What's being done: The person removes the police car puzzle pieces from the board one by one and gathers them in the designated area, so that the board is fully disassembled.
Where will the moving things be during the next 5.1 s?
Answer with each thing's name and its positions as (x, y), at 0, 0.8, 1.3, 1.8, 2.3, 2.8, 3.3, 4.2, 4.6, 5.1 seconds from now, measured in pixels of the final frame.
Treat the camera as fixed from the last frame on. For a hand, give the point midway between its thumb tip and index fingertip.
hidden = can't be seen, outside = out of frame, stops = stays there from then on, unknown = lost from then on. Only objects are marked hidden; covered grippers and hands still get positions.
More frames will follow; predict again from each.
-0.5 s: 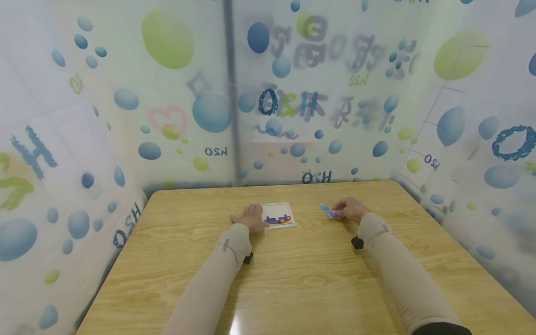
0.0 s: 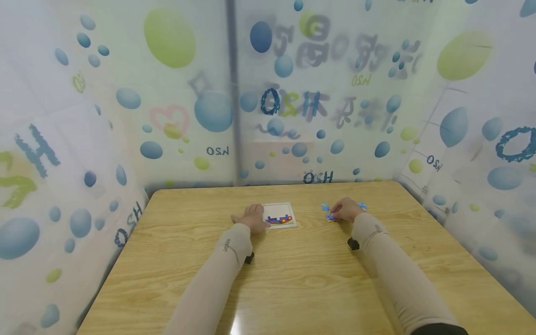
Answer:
right hand: (330, 215) (309, 210) (286, 220) (284, 221) (284, 219) (283, 218) (283, 216) (284, 212) (288, 213) (295, 214)

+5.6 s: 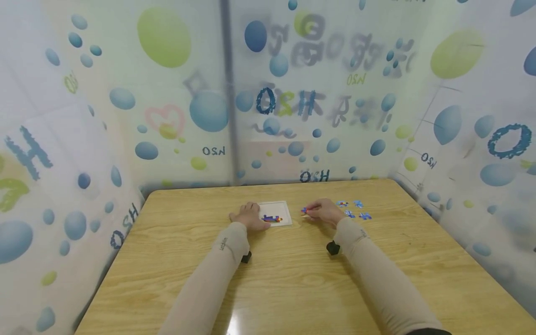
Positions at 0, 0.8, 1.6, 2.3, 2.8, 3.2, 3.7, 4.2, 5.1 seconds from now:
red, blue and yellow corner puzzle piece: (305, 211) (324, 214) (354, 219) (370, 223) stops
right hand: (302, 211) (323, 213) (351, 217) (370, 224) (373, 226) (365, 218) (318, 207) (286, 211) (276, 215)

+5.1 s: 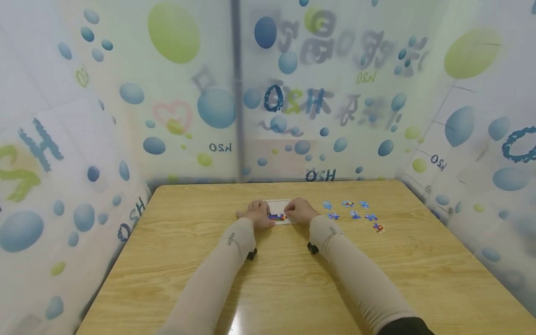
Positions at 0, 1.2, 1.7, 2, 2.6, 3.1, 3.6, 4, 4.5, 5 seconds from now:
dark blue and red edge puzzle piece: (281, 217) (281, 215) (286, 213) (291, 213) (303, 213) (314, 216) (334, 216) (347, 216) (358, 219) (361, 226)
right hand: (281, 213) (277, 214) (284, 211) (291, 211) (301, 211) (312, 214) (331, 214) (344, 214) (355, 221) (359, 225)

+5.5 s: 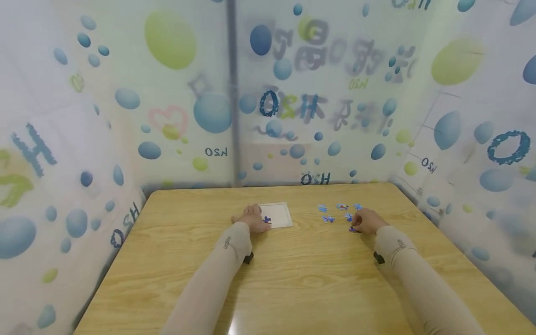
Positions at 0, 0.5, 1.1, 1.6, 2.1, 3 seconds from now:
right hand: (351, 228) (339, 219) (274, 214) (265, 218) (266, 215) unknown

